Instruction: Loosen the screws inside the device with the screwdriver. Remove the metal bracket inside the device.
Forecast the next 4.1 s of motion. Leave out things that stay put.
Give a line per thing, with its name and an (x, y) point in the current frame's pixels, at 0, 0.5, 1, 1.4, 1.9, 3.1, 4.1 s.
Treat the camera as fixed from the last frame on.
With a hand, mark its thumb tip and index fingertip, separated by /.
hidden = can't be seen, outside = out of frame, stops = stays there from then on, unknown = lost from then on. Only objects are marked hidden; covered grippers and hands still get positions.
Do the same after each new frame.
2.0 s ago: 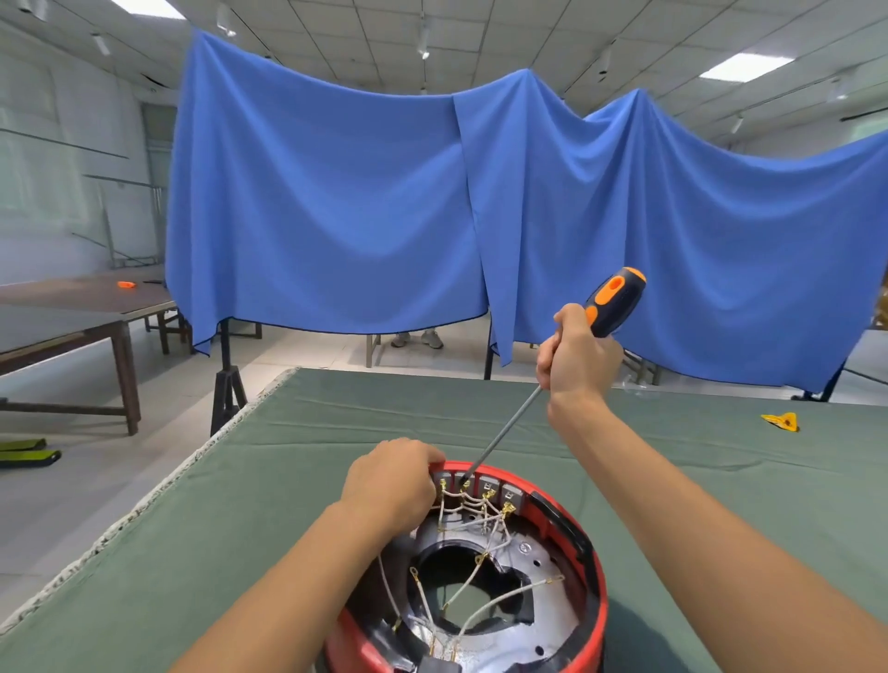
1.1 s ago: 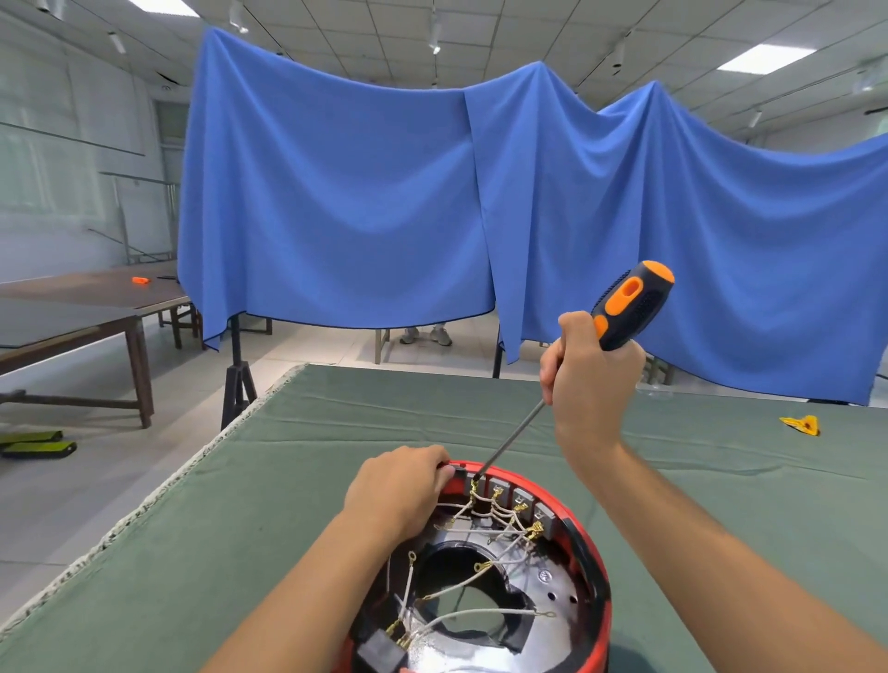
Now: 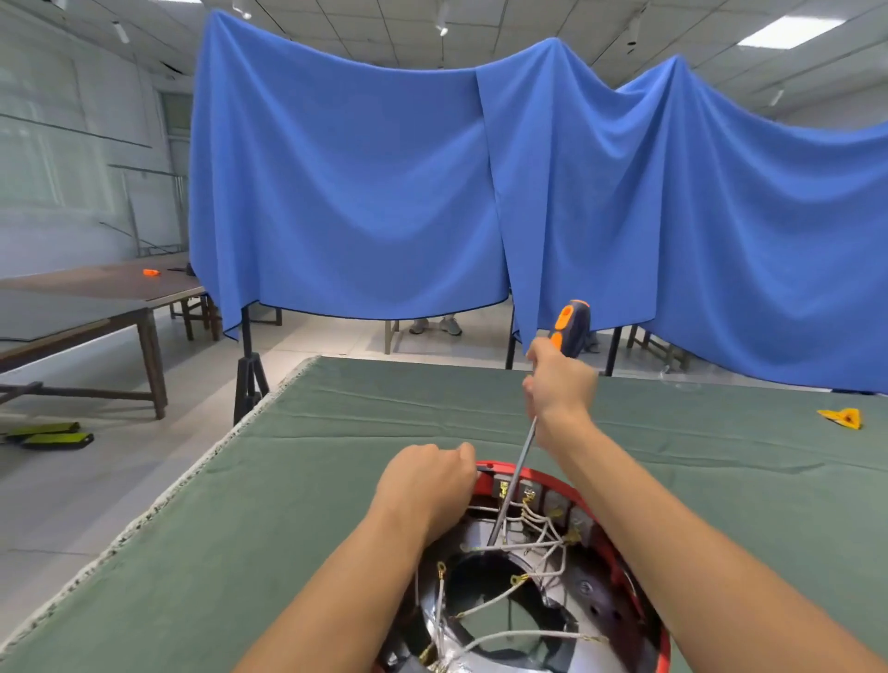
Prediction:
black and orange screwdriver: (568, 337) (668, 290) (656, 298) (606, 272) (603, 275) (628, 306) (664, 474)
round red cooker housing: (513, 590) (503, 597) (511, 597) (512, 604) (514, 599) (517, 601) (510, 613)
branched white wire harness with brass terminals: (536, 522) (536, 522) (536, 522) (536, 522) (536, 522) (536, 522) (548, 537)
left hand: (461, 460)/(457, 459) (458, 462)/(472, 450) (457, 463)/(465, 457) (456, 467)/(466, 457) (458, 465)/(466, 460) (463, 465)/(466, 459) (505, 482)/(505, 485)
right hand: (526, 354)/(534, 367) (601, 304)/(632, 330) (586, 309)/(606, 335) (552, 296)/(581, 319) (563, 295)/(574, 310) (584, 320)/(592, 329) (606, 454)/(613, 439)

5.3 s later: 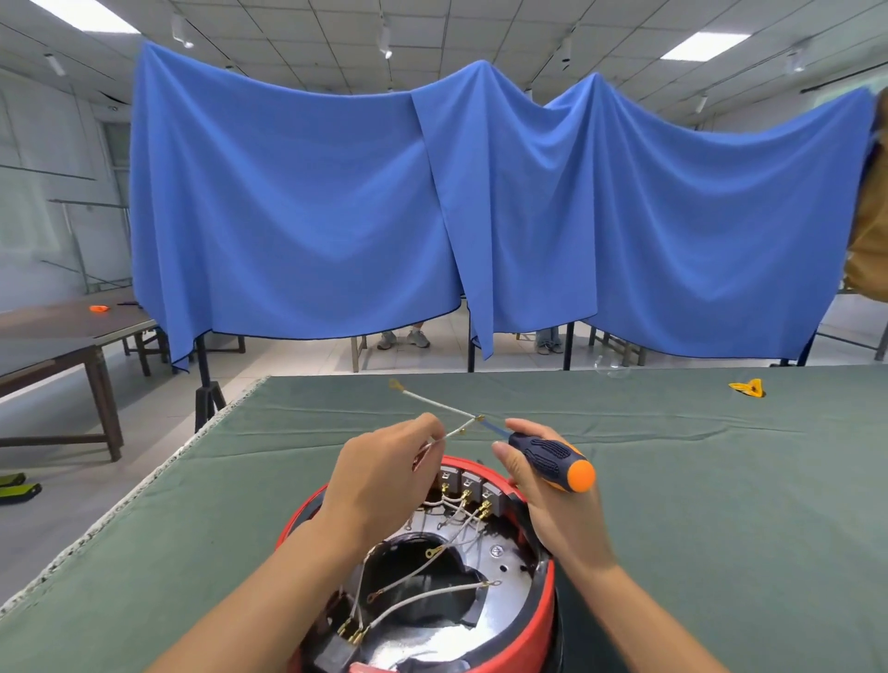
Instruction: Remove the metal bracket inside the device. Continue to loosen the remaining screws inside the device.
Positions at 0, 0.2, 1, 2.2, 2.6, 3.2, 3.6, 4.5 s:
black and orange screwdriver: (541, 455) (584, 439) (617, 458) (659, 429) (608, 387) (605, 368) (624, 372) (614, 379)
round red cooker housing: (419, 576) (419, 576) (417, 565) (426, 566) (416, 560) (441, 548) (441, 558) (437, 556)
branched white wire harness with brass terminals: (451, 420) (491, 419) (576, 456) (570, 477) stops
left hand: (442, 437)/(440, 438) (467, 413)/(472, 417) (469, 442)/(450, 472) (466, 466)/(471, 456) (455, 467)/(454, 463) (408, 440)/(404, 438) (414, 469)/(447, 442) (418, 462)/(432, 426)
right hand: (500, 448)/(504, 427) (538, 418)/(549, 403) (607, 469)/(609, 457) (627, 397)/(614, 411) (560, 381)/(563, 373) (554, 361)/(550, 378) (571, 374)/(570, 389) (559, 374)/(565, 391)

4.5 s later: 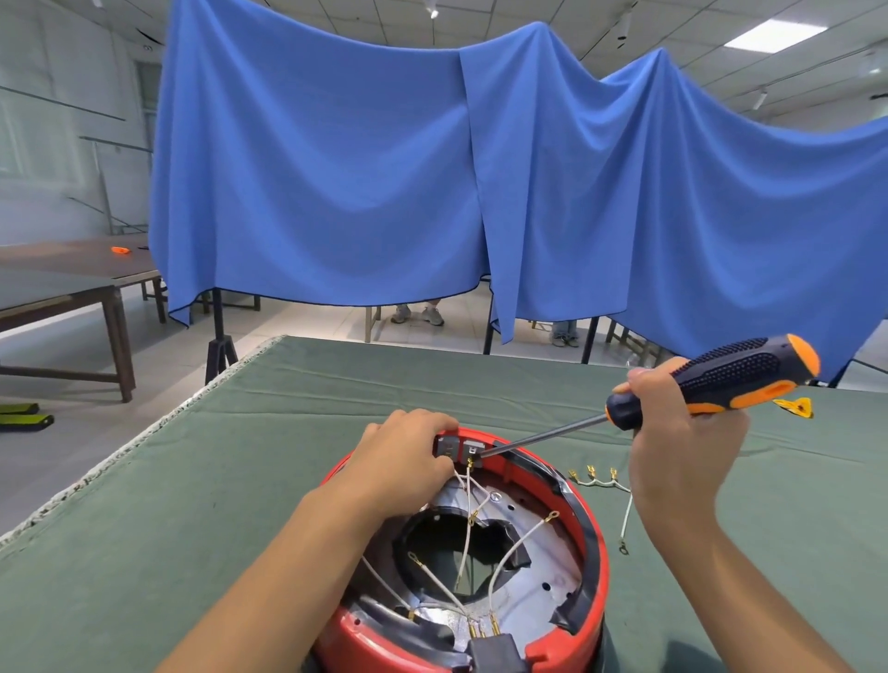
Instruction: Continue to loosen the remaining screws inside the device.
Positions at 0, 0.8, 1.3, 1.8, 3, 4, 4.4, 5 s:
black and orange screwdriver: (705, 383) (638, 300) (707, 379) (696, 357) (713, 382) (541, 430) (548, 433) (592, 411)
round red cooker housing: (462, 558) (465, 565) (463, 561) (464, 567) (457, 566) (450, 589) (452, 583) (456, 578)
single white wire with ring terminals: (468, 534) (468, 534) (468, 534) (468, 534) (468, 534) (525, 578) (551, 554) (562, 482)
left hand: (444, 448)/(460, 409) (419, 452)/(460, 414) (427, 443)/(461, 413) (430, 449)/(458, 421) (435, 456)/(456, 475) (495, 511)/(501, 501) (479, 508)/(477, 499) (501, 436)/(508, 440)
right hand: (635, 370)/(635, 390) (601, 306)/(599, 329) (654, 362)/(633, 384) (643, 351)/(621, 365) (672, 339)/(644, 360) (495, 432)/(506, 406) (497, 435)/(509, 415) (532, 397)/(543, 379)

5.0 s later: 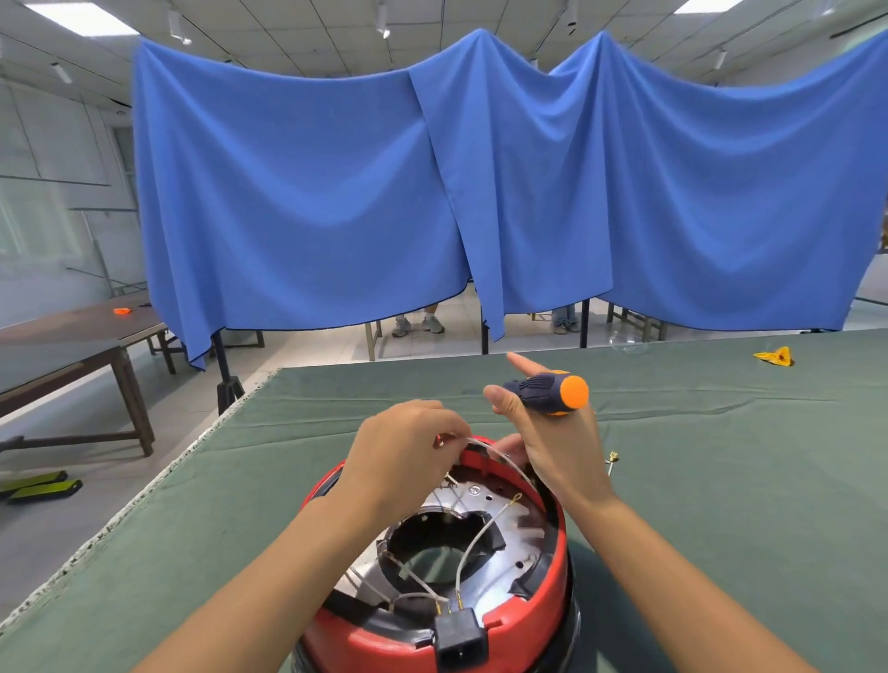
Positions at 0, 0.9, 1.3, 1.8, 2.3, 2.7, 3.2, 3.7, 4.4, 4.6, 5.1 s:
black and orange screwdriver: (542, 393) (524, 405) (618, 423) (624, 443) (617, 387) (587, 328) (603, 344) (594, 357) (595, 333) (596, 336) (606, 344)
round red cooker housing: (437, 562) (437, 562) (431, 558) (433, 560) (437, 551) (433, 542) stops
single white wire with ring terminals: (505, 459) (494, 449) (572, 411) (584, 465) (573, 470) stops
left hand: (466, 428)/(475, 431) (438, 416)/(433, 366) (432, 448)/(436, 420) (411, 445)/(440, 423) (383, 451)/(411, 421) (384, 448)/(418, 409) (387, 443)/(416, 420) stops
right hand: (487, 389)/(497, 371) (478, 414)/(475, 402) (589, 428)/(581, 417) (593, 443)/(589, 432) (551, 359)/(538, 379) (525, 337)/(539, 354) (550, 336)/(550, 365) (539, 352)/(529, 378) (561, 333)/(551, 353) (563, 334)/(543, 352) (558, 345)/(548, 366)

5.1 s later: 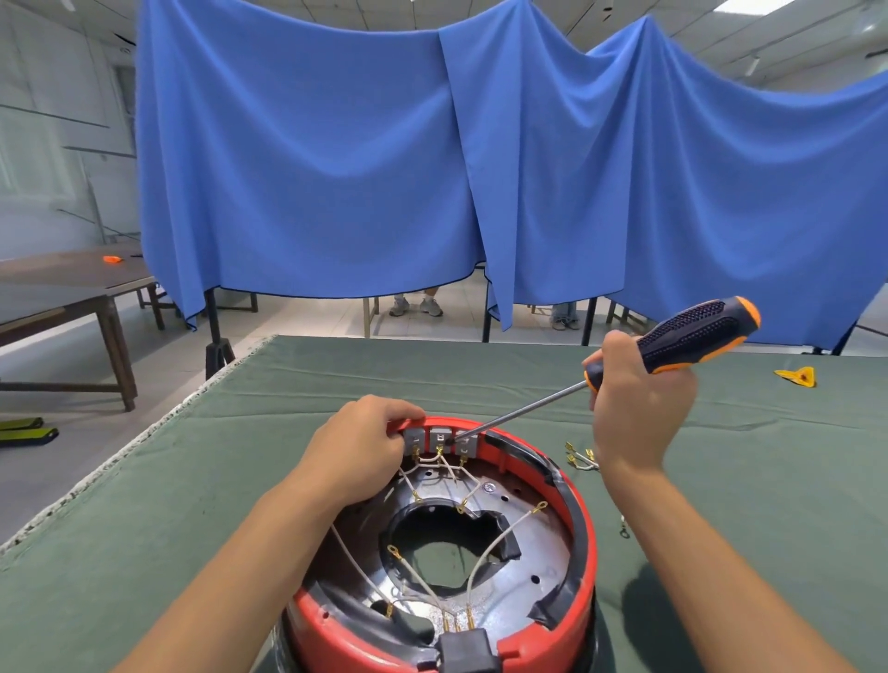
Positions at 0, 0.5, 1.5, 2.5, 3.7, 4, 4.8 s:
black and orange screwdriver: (665, 346) (661, 346) (636, 321) (629, 294) (593, 275) (615, 283) (582, 257)
round red cooker housing: (443, 552) (446, 553) (447, 554) (455, 552) stops
right hand: (607, 340)/(590, 363) (602, 341)/(583, 356) (576, 328)/(573, 356) (579, 307)/(571, 329) (558, 293)/(559, 313) (570, 295)/(568, 318) (547, 278)/(555, 300)

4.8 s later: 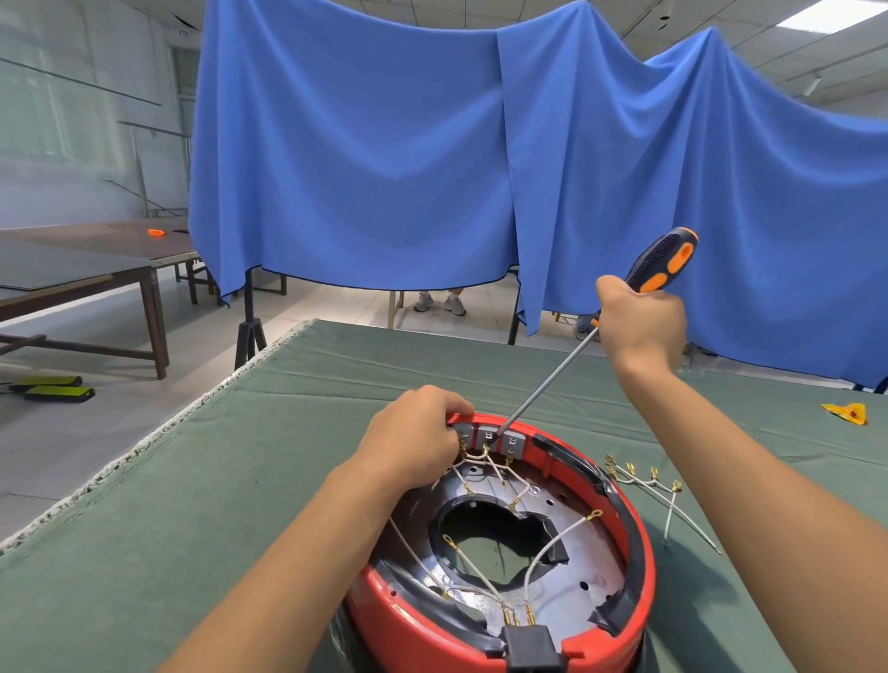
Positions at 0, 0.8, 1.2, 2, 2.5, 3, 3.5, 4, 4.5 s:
black and orange screwdriver: (651, 271) (672, 279) (662, 286) (672, 285) (699, 322) (669, 318) (694, 326) (762, 372) (789, 399)
round red cooker housing: (499, 550) (497, 552) (500, 551) (498, 551) (498, 551) (504, 554) (506, 559) (501, 565) (495, 572)
left hand: (445, 425)/(476, 405) (448, 427)/(477, 407) (446, 427)/(477, 405) (447, 428)/(476, 403) (445, 428)/(476, 405) (451, 429)/(480, 405) (447, 419)/(467, 400) (402, 455)/(416, 435) (436, 475)/(480, 399)
right hand: (611, 288)/(619, 311) (623, 298)/(629, 327) (620, 301)/(622, 322) (624, 305)/(625, 328) (644, 322)/(639, 343) (624, 326)/(620, 350) (640, 326)/(639, 344) (686, 356)/(666, 381) (708, 378)/(682, 399)

